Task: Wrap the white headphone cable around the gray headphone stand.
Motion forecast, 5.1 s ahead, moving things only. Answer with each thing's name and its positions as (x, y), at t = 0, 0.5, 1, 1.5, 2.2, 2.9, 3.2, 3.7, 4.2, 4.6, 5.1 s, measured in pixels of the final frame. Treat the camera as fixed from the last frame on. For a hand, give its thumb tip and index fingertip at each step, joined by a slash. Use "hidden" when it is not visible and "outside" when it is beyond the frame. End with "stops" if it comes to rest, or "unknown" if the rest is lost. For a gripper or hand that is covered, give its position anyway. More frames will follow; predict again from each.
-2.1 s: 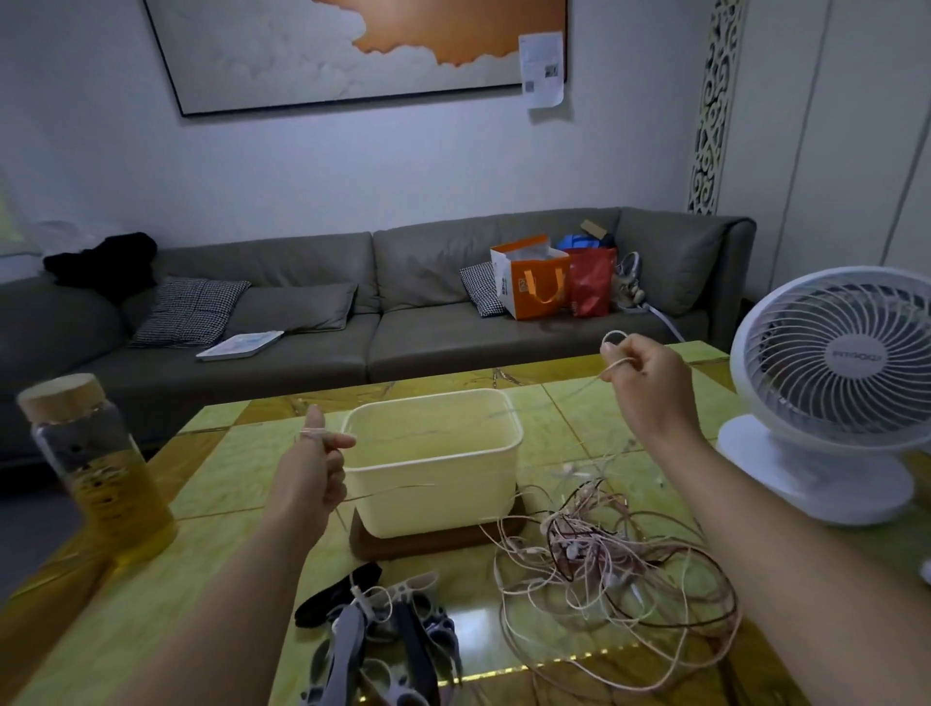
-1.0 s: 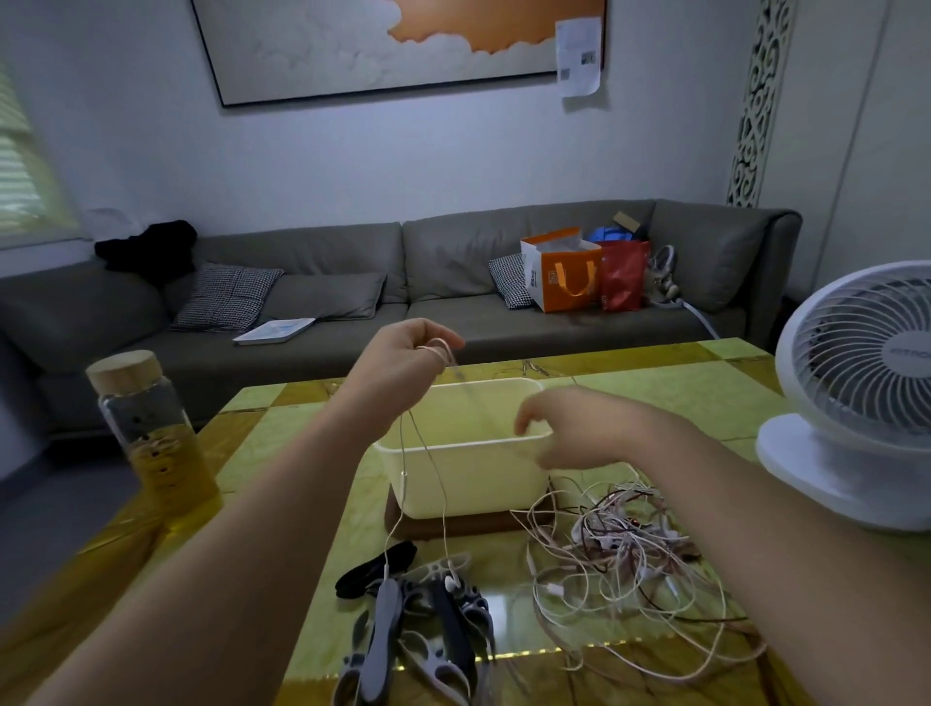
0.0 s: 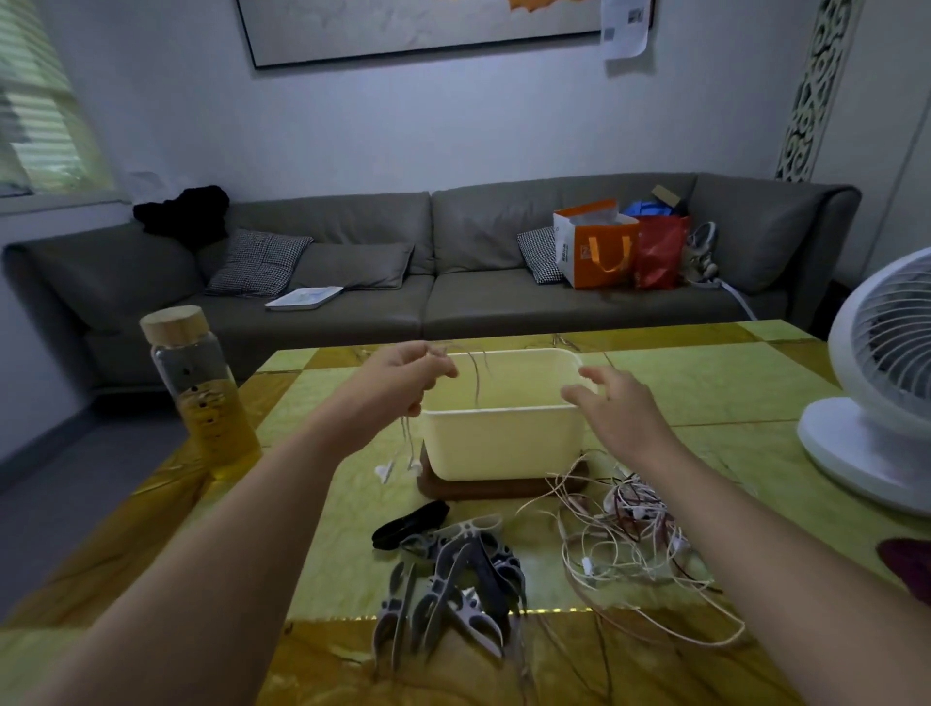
white earphone cable: (444, 371) (477, 431) (473, 462) (507, 426) (520, 433) (507, 438) (490, 419) (494, 402) (503, 386) (522, 448) (494, 522)
gray headphone winder stand: (438, 594) (438, 594) (438, 594) (438, 594) (445, 577) (462, 406) (499, 417) (508, 439) (517, 465) (516, 491) (493, 487)
left hand: (448, 358)/(459, 377) (453, 421)/(453, 446) (451, 558)/(470, 543) (420, 559)/(459, 547) (440, 544)/(442, 536) (440, 379)/(455, 397) (472, 389)/(495, 407) (513, 438)/(521, 416) (520, 467)/(529, 448) (527, 502)/(535, 495) (491, 481)/(500, 480)
right hand: (559, 387)/(567, 372) (498, 425)/(500, 440) (481, 428)/(484, 437) (505, 378)/(510, 389) (521, 397)/(526, 405) (497, 401)/(509, 406) (489, 381)/(499, 388) (491, 352)/(504, 363) (517, 316)/(522, 326) (551, 408)/(553, 410) (490, 509)/(500, 494)

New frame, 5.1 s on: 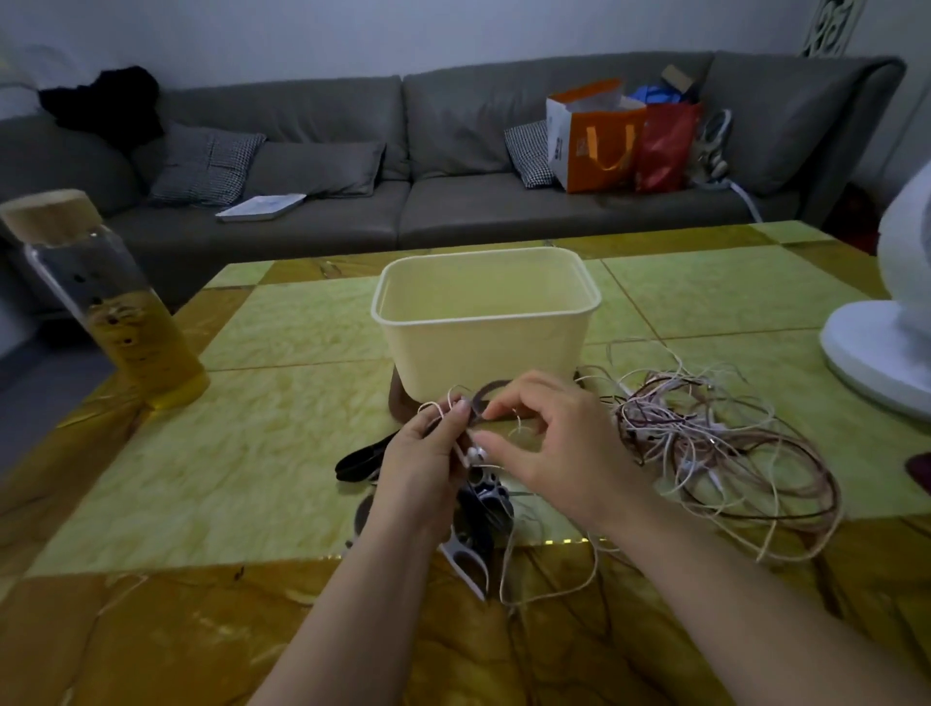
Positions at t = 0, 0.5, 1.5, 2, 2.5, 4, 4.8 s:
white earphone cable: (476, 451) (480, 441) (484, 441) (486, 437) (495, 425) (489, 438) (487, 433)
gray headphone winder stand: (473, 412) (478, 406) (479, 413) (486, 415) (484, 419) (489, 421) (483, 414)
left hand: (472, 403)/(484, 401) (475, 395)/(480, 393) (470, 388)/(465, 395) (465, 389)/(496, 413) (479, 416)/(486, 411) (494, 421)/(497, 413) (481, 401)/(490, 407)
right hand: (470, 437)/(483, 419) (479, 433)/(483, 426) (465, 453)/(468, 430) (475, 446)/(484, 429) (483, 437)/(497, 423) (491, 436)/(506, 426) (488, 432)/(485, 422)

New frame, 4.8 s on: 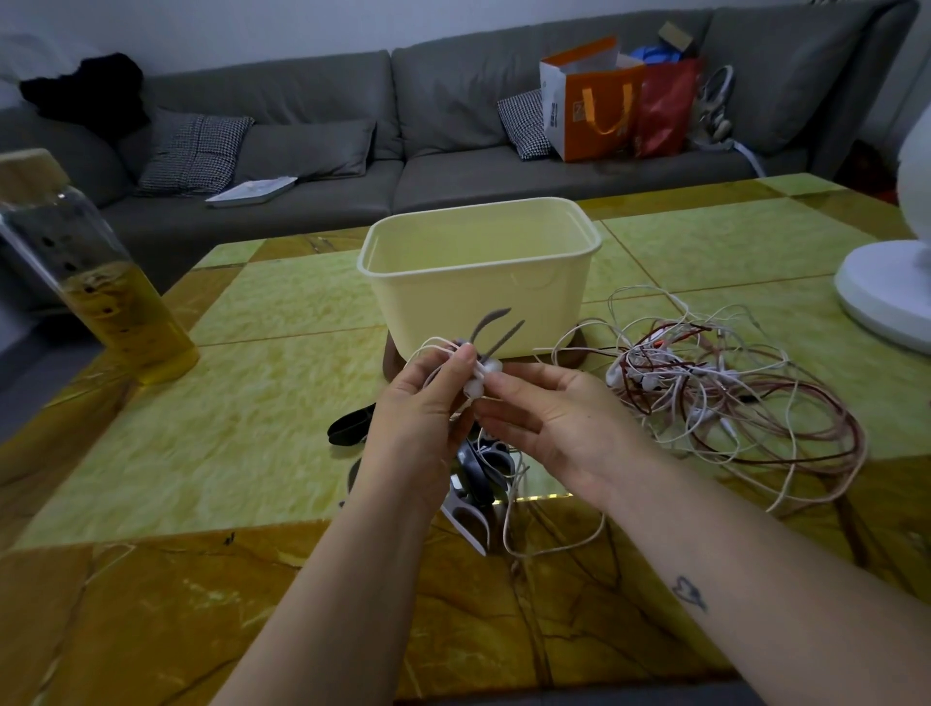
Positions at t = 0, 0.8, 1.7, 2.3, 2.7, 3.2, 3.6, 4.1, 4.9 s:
white earphone cable: (482, 378) (484, 420) (485, 488) (478, 481) (480, 477) (458, 373) (486, 357) (501, 361) (495, 348)
gray headphone winder stand: (476, 358) (472, 431) (494, 488) (490, 481) (495, 462) (454, 345) (471, 337) (484, 356) (473, 350)
left hand: (474, 346)/(483, 351) (502, 432)/(498, 420) (493, 508)/(487, 481) (478, 496)/(478, 466) (504, 485)/(498, 439) (445, 353)/(467, 341) (473, 336)/(479, 326) (484, 360)/(486, 347) (469, 350)/(489, 339)
right hand: (482, 376)/(478, 366) (539, 335)/(528, 327) (471, 411)/(481, 436) (492, 448)/(504, 440) (489, 429)/(502, 431) (475, 373)/(460, 364) (472, 369)/(495, 357) (497, 371)/(496, 352) (512, 381)/(492, 370)

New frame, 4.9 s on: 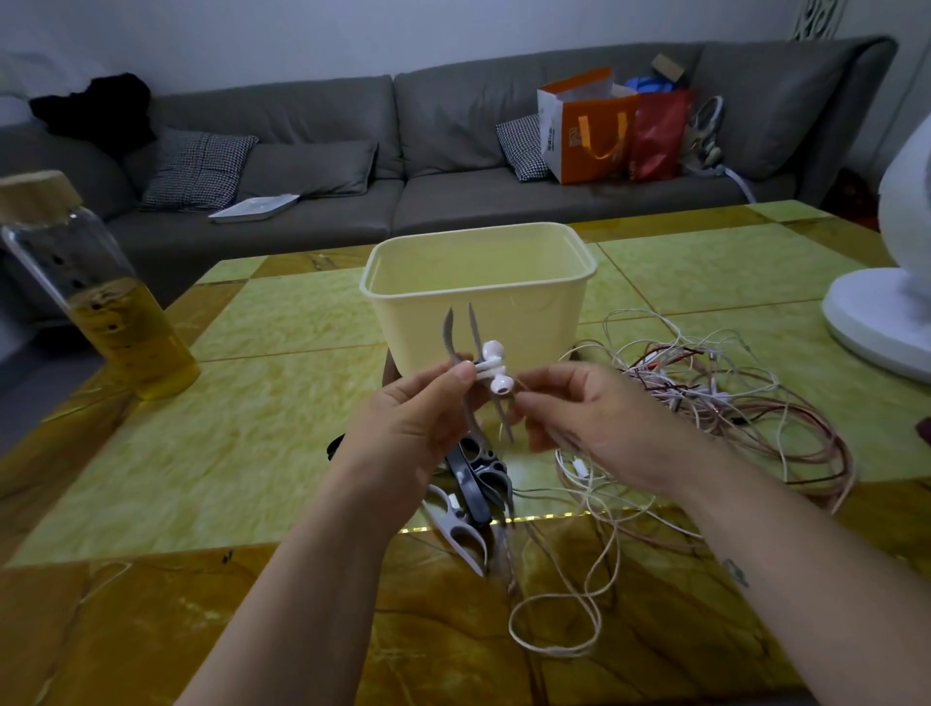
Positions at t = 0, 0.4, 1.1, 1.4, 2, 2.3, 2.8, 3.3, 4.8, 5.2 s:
white earphone cable: (495, 371) (455, 368) (548, 403) (562, 438) (440, 353) (439, 357) (467, 372) (510, 394) (468, 362) (457, 373)
gray headphone winder stand: (473, 373) (439, 374) (524, 412) (552, 438) (422, 359) (425, 367) (447, 378) (490, 377) (445, 359) (439, 368)
left hand: (470, 373)/(488, 362) (441, 370)/(452, 364) (515, 442)/(522, 412) (546, 466)/(559, 425) (424, 356)/(438, 334) (427, 360)/(438, 348) (453, 376)/(462, 362) (506, 388)/(499, 365) (453, 370)/(456, 345) (443, 366)/(433, 347)
right hand: (510, 403)/(492, 393) (481, 439)/(466, 457) (552, 360)/(549, 371) (569, 357)/(567, 365) (484, 408)/(467, 433) (476, 419)/(468, 451) (494, 425)/(499, 470) (509, 395)/(521, 416) (486, 411)/(474, 429) (463, 442)/(494, 477)

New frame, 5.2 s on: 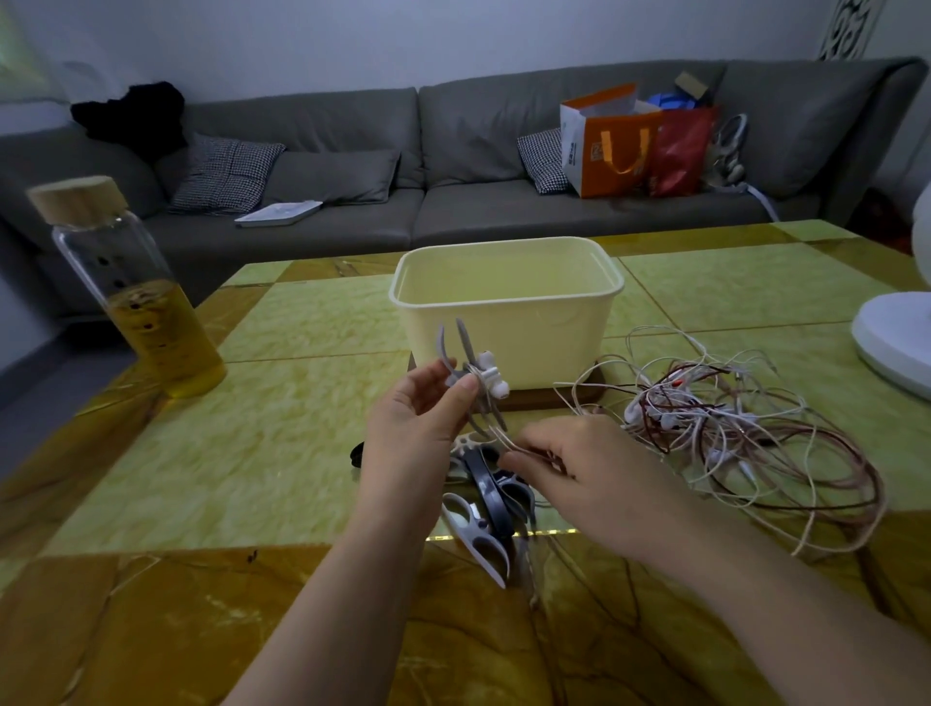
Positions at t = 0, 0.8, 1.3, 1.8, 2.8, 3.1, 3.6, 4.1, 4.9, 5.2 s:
white earphone cable: (487, 384) (573, 432) (605, 454) (494, 373) (596, 440) (609, 445) (545, 397) (495, 392) (589, 435) (614, 475)
gray headphone winder stand: (468, 378) (559, 424) (589, 439) (477, 374) (583, 434) (591, 434) (528, 391) (477, 390) (574, 432) (599, 455)
left hand: (473, 377)/(463, 358) (563, 439)/(567, 405) (588, 461)/(596, 425) (482, 379)/(497, 357) (582, 446)/(592, 412) (596, 441)/(607, 406) (526, 403)/(538, 371) (485, 388)/(485, 370) (579, 435)/(585, 410) (587, 462)/(611, 440)
right hand: (492, 453)/(523, 490) (575, 383)/(578, 382) (563, 390)/(571, 391) (517, 413)/(504, 437) (593, 358)/(601, 374) (575, 367)/(572, 395) (535, 408)/(521, 430) (503, 453)/(501, 478) (584, 376)/(587, 386) (646, 400)/(618, 418)

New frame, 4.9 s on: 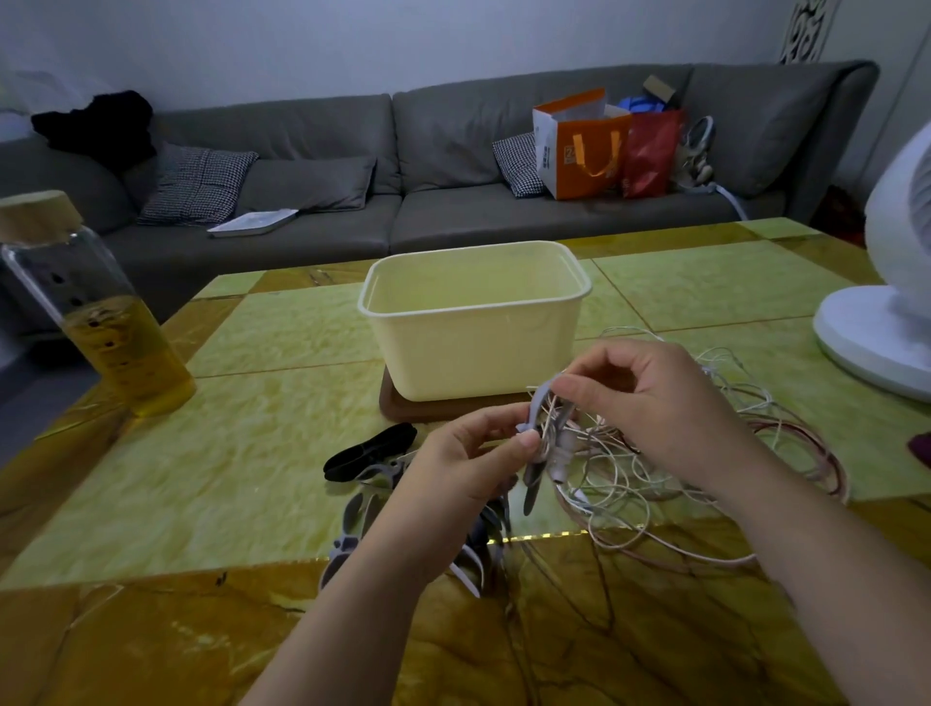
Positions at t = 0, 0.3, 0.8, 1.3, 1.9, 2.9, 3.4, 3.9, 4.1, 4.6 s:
white earphone cable: (554, 440) (577, 479) (562, 448) (538, 432) (452, 396) (551, 475) (520, 426) (446, 393) (453, 398) (503, 432)
gray headphone winder stand: (541, 437) (564, 460) (544, 444) (517, 428) (440, 403) (541, 465) (506, 424) (434, 398) (442, 404) (492, 420)
left hand: (545, 440)/(551, 415) (552, 467)/(577, 443) (536, 448)/(544, 408) (519, 430)/(525, 393) (440, 394)/(437, 379) (538, 465)/(558, 439) (494, 426)/(510, 390) (434, 398)/(437, 378) (435, 398)/(435, 379) (488, 420)/(492, 391)
right hand: (547, 381)/(551, 391) (601, 405)/(580, 422) (532, 394)/(521, 417) (518, 417)/(531, 441) (488, 454)/(462, 460) (573, 429)/(574, 432) (506, 417)/(497, 428) (489, 454)/(466, 461) (481, 459)/(466, 480) (526, 402)/(513, 429)

